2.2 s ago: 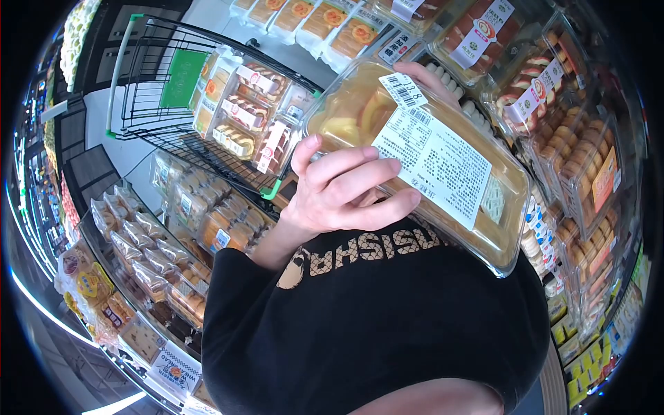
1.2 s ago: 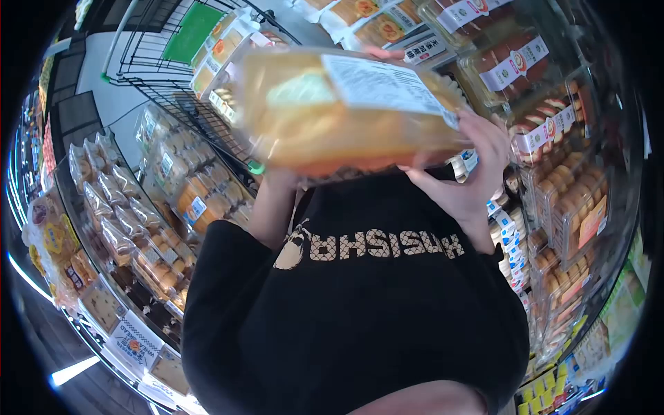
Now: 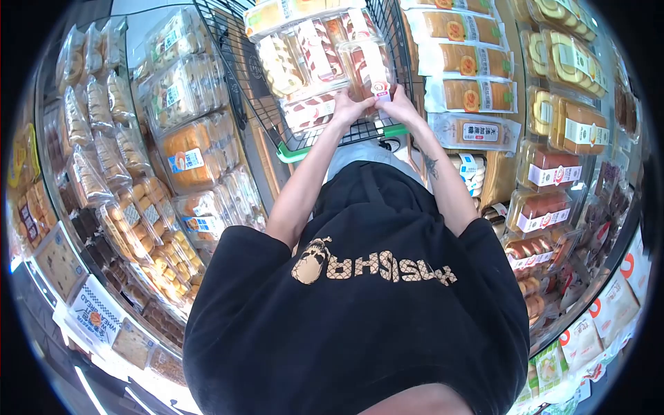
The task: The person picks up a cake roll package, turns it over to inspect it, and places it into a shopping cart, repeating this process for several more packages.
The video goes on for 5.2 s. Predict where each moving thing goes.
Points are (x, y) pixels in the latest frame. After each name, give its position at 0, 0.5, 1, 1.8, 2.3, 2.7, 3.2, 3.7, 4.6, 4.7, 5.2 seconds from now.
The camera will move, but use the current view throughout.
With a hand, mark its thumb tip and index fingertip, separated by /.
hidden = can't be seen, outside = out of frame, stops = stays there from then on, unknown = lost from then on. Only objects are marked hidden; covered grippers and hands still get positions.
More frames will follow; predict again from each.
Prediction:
red cake roll package with pink label: (371, 71) (371, 74) (378, 90) (390, 89) (394, 84) (394, 82) (371, 32) stops
shopping cart with green trim: (311, 67) (311, 67) (311, 67) (311, 67) (311, 67) (311, 67) (308, 12) (303, 6) outside outside outside
left hand: (373, 99)/(354, 89) (377, 109)/(365, 90) (380, 132)/(380, 124) (398, 134)/(392, 128) (405, 128)/(406, 123) (400, 128)/(402, 119) (269, 113)/(260, 112) (261, 96)/(262, 92) (258, 61)/(232, 54) (296, 25)/(278, 5) (569, 119)/(564, 91)
right hand: (374, 103)/(392, 87) (377, 112)/(398, 97) (383, 139)/(388, 134) (409, 148)/(407, 143) (412, 140)/(411, 131) (412, 131)/(413, 126) (414, 101)/(418, 96) (407, 84)/(413, 85) (407, 56)/(420, 52) (449, 60)/(462, 57) (580, 156)/(580, 169)

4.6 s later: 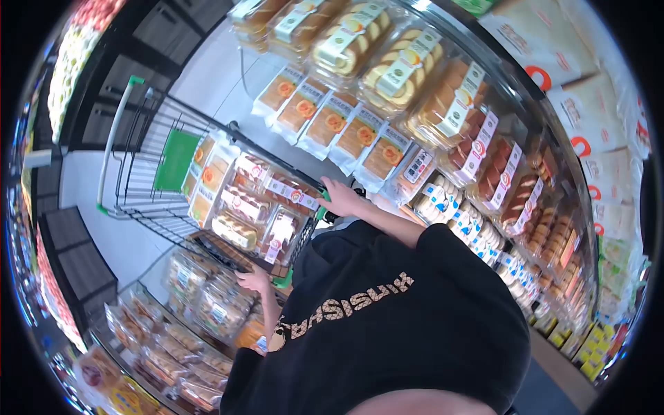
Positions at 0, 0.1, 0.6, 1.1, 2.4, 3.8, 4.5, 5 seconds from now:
striped cake roll package with pale green label: (451, 102) (451, 102) (455, 100) (458, 102) (288, 282) (275, 290) (241, 221) (245, 228)
left hand: (252, 266)/(233, 272) (252, 241)/(231, 238) (431, 129)/(412, 110) (430, 112)/(415, 110) (277, 259)/(241, 244) (281, 288)/(269, 302) (247, 236)/(247, 227) (252, 236)/(252, 235)
right hand: (322, 196)/(326, 182) (337, 192)/(343, 175) (468, 130)/(482, 127) (477, 131)/(482, 125) (315, 243)/(311, 236) (283, 252)/(269, 229) (261, 235)/(269, 202) (266, 234)/(272, 212)

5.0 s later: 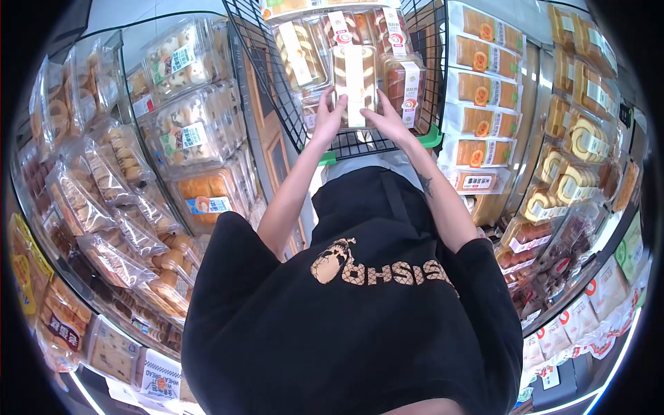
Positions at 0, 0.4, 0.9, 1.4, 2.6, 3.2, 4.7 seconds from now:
shopping cart with green trim: (337, 62) (337, 62) (370, 41) (367, 0) outside stops
striped cake roll package with pale green label: (355, 83) (366, 86) (361, 44) stops
striped cake roll package with pale green label: (583, 140) (583, 140) (583, 140) (583, 140) (580, 190) (567, 223) (564, 236)
left hand: (345, 96)/(334, 89) (365, 108)/(343, 96) (304, 132)/(278, 119) (299, 114)/(285, 98) (573, 194)/(576, 177) (551, 233)/(559, 190) (552, 202)/(570, 195)
right hand: (362, 110)/(377, 92) (377, 120)/(391, 99) (403, 156)/(406, 151) (408, 140)/(413, 137) (571, 214)/(562, 206) (546, 251)/(548, 233) (545, 243)/(572, 249)

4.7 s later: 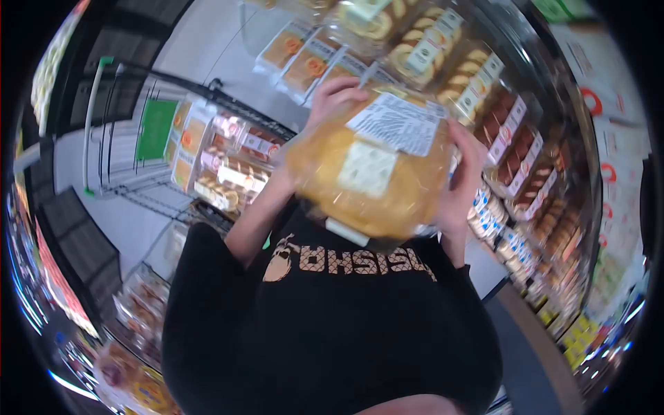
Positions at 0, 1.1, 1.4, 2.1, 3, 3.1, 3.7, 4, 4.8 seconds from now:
striped cake roll package with pale green label: (371, 161) (210, 219) (213, 219) (216, 196) stops
striped cake roll package with pale green label: (368, 12) (368, 12) (368, 12) (368, 12) (368, 12) (368, 12) (375, 39) (373, 70) (378, 158)
left hand: (367, 130)/(365, 99) (224, 223)/(220, 226) (231, 221)/(227, 225) (243, 198)/(222, 205) (339, 12)/(321, 23) (337, 15)/(327, 23) (344, 50)/(338, 46) (350, 134)/(332, 60) (350, 151)/(332, 111)
right hand: (412, 169)/(448, 129) (239, 227)/(237, 197) (242, 228)/(244, 199) (265, 185)/(264, 177) (400, 44)/(380, 38) (401, 43)/(379, 39) (394, 89)/(388, 80) (381, 147)/(403, 99) (398, 128)/(430, 95)

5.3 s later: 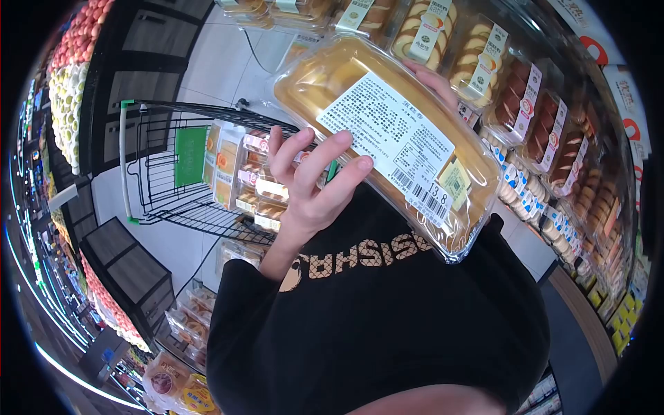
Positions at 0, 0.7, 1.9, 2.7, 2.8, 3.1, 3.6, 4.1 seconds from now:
shopping cart with green trim: (213, 171) (213, 171) (213, 171) (227, 194) (228, 189) (225, 186) (210, 183) (214, 181)
striped cake roll package with pale green label: (386, 145) (369, 146) (225, 174) (204, 173) stops
left hand: (362, 160)/(371, 164) (344, 181)/(302, 114) (224, 162)/(234, 160) (249, 214)/(240, 220) (259, 237)/(249, 247) (263, 239)/(262, 242) (256, 235)/(250, 238) (252, 233)/(240, 235)
right hand: (401, 108)/(409, 72) (399, 165)/(400, 126) (238, 147)/(254, 134) (315, 161)/(301, 142) (327, 159)/(318, 141) (318, 156)/(315, 144) (298, 153)/(296, 141) (289, 146)/(289, 134)

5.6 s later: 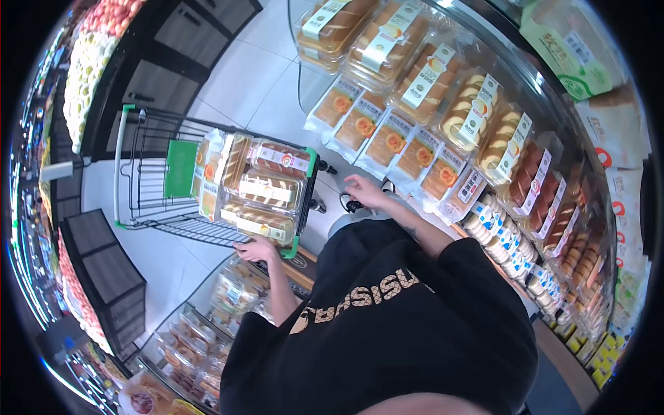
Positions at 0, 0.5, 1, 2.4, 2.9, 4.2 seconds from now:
striped cake roll package with pale green label: (387, 41) (387, 41) (388, 40) (335, 183) (281, 149) (214, 207)
left hand: (251, 238)/(233, 245) (353, 72)/(339, 79) (376, 58)/(365, 66) (316, 173)/(294, 141) (259, 188)/(240, 161) (211, 211)/(215, 213)
right hand: (346, 189)/(345, 181) (419, 116)/(409, 106) (419, 102)/(398, 100) (360, 157)/(375, 130) (285, 192)/(294, 152) (221, 214)/(224, 205)

